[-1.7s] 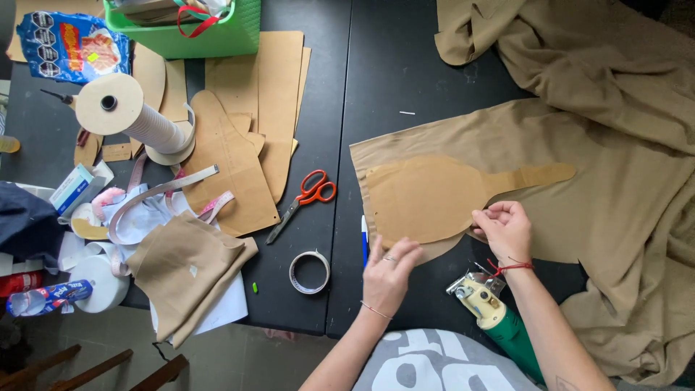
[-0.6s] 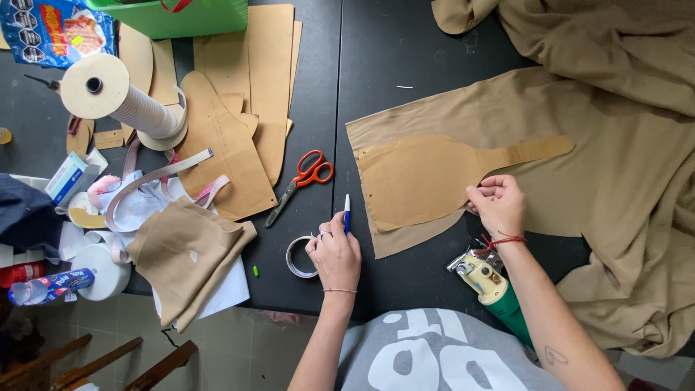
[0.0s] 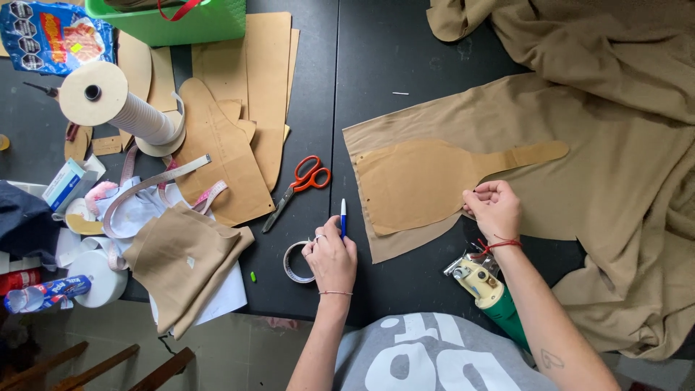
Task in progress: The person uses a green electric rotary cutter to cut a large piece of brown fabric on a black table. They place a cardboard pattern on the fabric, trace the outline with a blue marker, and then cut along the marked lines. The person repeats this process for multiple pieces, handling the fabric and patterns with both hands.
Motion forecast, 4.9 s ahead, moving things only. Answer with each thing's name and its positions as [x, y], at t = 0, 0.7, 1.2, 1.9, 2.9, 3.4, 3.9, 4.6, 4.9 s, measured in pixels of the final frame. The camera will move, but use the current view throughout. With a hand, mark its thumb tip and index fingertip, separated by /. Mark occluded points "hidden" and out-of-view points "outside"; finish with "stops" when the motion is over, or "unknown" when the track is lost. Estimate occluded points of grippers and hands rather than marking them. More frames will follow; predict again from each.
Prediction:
blue marker with white end: [343, 219] [423, 224] [456, 223] [493, 221] [557, 166] [552, 167] stops
left hand: [344, 240]/[337, 219] [415, 240]/[415, 217] [422, 244]/[421, 225] [391, 236]/[397, 217] [420, 234]/[427, 216] stops
right hand: [465, 193]/[478, 191] [422, 232]/[420, 225] [452, 220]/[451, 219] [482, 214]/[491, 218] [525, 167]/[550, 143] [525, 168]/[547, 144] stops

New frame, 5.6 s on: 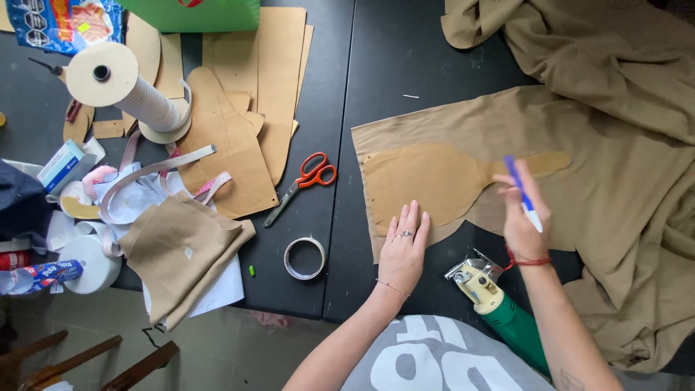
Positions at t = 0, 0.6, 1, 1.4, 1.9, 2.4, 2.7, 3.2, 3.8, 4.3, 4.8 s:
blue marker with white end: [523, 194] [387, 196] [385, 142] [409, 133] [468, 142] [526, 172] [542, 167] [606, 165] [590, 194] [502, 206] [462, 238]
left hand: [420, 234]/[428, 215] [421, 237]/[422, 223] [415, 232]/[420, 211] [405, 204]/[397, 180] [410, 206]/[396, 160] [418, 201]/[408, 163] [476, 186]/[487, 176] [518, 171]/[530, 169] [540, 166]/[562, 163] [544, 167]/[559, 165] [493, 170]/[498, 172]
right hand: [510, 188]/[516, 168] [371, 210]/[374, 206] [367, 155]/[366, 155] [383, 135]/[383, 134] [444, 137]/[444, 135] [509, 159]/[509, 157] [529, 160]/[530, 158] [593, 152]/[592, 151] [595, 172]/[602, 171] [517, 189]/[517, 185] [457, 230]/[460, 228]

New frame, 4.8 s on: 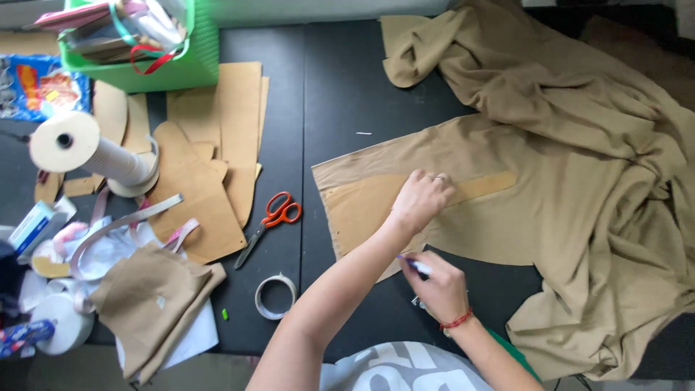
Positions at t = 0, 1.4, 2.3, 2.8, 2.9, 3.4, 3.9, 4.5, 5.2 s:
paddle-shaped cardboard pattern: [378, 204] [378, 204] [291, 150] [274, 164] stops
blue marker with white end: [417, 265] [494, 269] [496, 274] stops
green electric rotary cutter: [469, 335] [469, 335] [475, 341] [416, 347] [411, 337] [414, 306] [416, 322] [419, 289] [425, 251]
left hand: [441, 196]/[447, 197] [349, 262]/[361, 260] [218, 196]/[217, 198] [346, 280]/[341, 266] [364, 296]/[357, 272] [373, 268]/[368, 254] [367, 239]/[367, 244] stops
right hand: [405, 260]/[408, 257] [486, 289]/[502, 288] [468, 348]/[466, 330] [396, 340]/[412, 336] [393, 328]/[412, 326] [391, 282]/[421, 292] [400, 300]/[418, 306] [403, 267]/[422, 277] [413, 224]/[425, 240]

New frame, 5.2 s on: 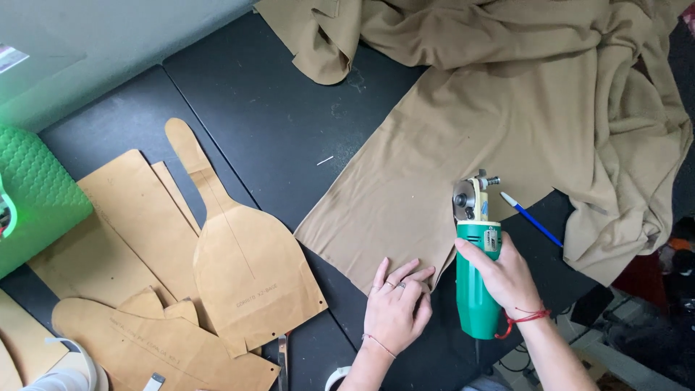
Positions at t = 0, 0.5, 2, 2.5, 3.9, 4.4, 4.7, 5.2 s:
green electric rotary cutter: [478, 254] [478, 222] [555, 162] [566, 138] [533, 84] [508, 106] [499, 118] [483, 144]
left hand: [423, 293]/[422, 298] [420, 289]/[417, 295] [438, 297]/[432, 304] [458, 275]/[458, 271] [454, 275]/[453, 272] [452, 277]/[451, 274] [453, 279]/[451, 276] [451, 282]/[450, 281]
right hand: [461, 242]/[473, 244] [468, 205]/[471, 209] [533, 153]/[544, 168] [546, 144]/[548, 135] [551, 105]/[515, 94] [532, 126]/[493, 113] [522, 139]/[479, 123] [500, 170]/[472, 148]

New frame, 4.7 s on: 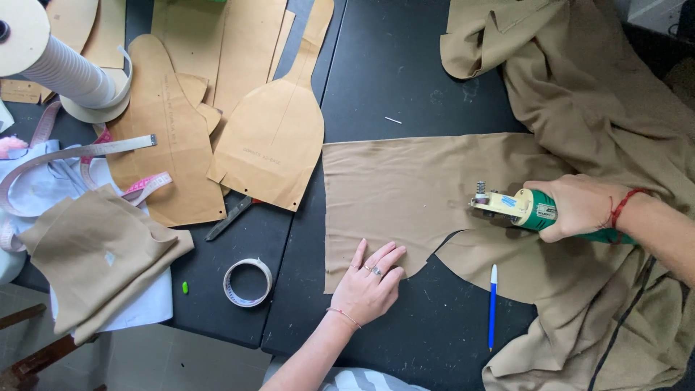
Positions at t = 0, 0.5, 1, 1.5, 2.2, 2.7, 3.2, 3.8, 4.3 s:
green electric rotary cutter: [544, 212] [515, 215] [490, 203] [465, 174] [403, 164] [374, 173] [504, 281] [483, 257] [453, 263]
left hand: [398, 278]/[399, 276] [395, 279]/[395, 277] [391, 278]/[392, 277] [385, 277]/[388, 275] [386, 278]/[386, 273] [377, 278]/[380, 282] [361, 304]/[375, 289] [362, 310]/[374, 301] [360, 310]/[371, 304]
right hand: [546, 240]/[526, 203] [508, 242]/[504, 212] [477, 225]/[479, 199] [464, 200]/[457, 176] [405, 191]/[394, 162] [379, 199]/[368, 166] [511, 306]/[489, 270] [486, 287]/[474, 250] [460, 292]/[442, 252]

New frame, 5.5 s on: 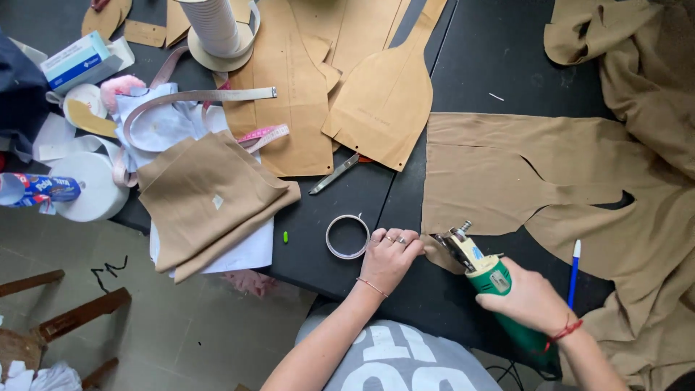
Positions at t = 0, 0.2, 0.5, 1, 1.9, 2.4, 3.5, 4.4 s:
green electric rotary cutter: [495, 286] [460, 298] [447, 288] [447, 262] [445, 209] [446, 198] [508, 321] [530, 351]
paddle-shaped brown fabric piece: [491, 191] [491, 191] [491, 191] [491, 191] [491, 191] [491, 191] [491, 191] [450, 240]
thin brown fabric scrap: [439, 255] [424, 258] [416, 259] [416, 263] [416, 268] [416, 273] hidden hidden
left hand: [423, 241]/[417, 248] [412, 235]/[409, 247] [403, 235]/[404, 249] [409, 252]/[404, 255] [408, 262]/[399, 265] [409, 265]/[399, 267] [374, 278]/[374, 272] [435, 285]/[424, 275]
right hand: [481, 299]/[490, 280] [439, 299]/[456, 288] [425, 283]/[445, 277] [416, 249]/[446, 252] [414, 201]/[440, 206] [416, 192]/[440, 196] [486, 319]/[507, 311] [517, 345]/[526, 351]

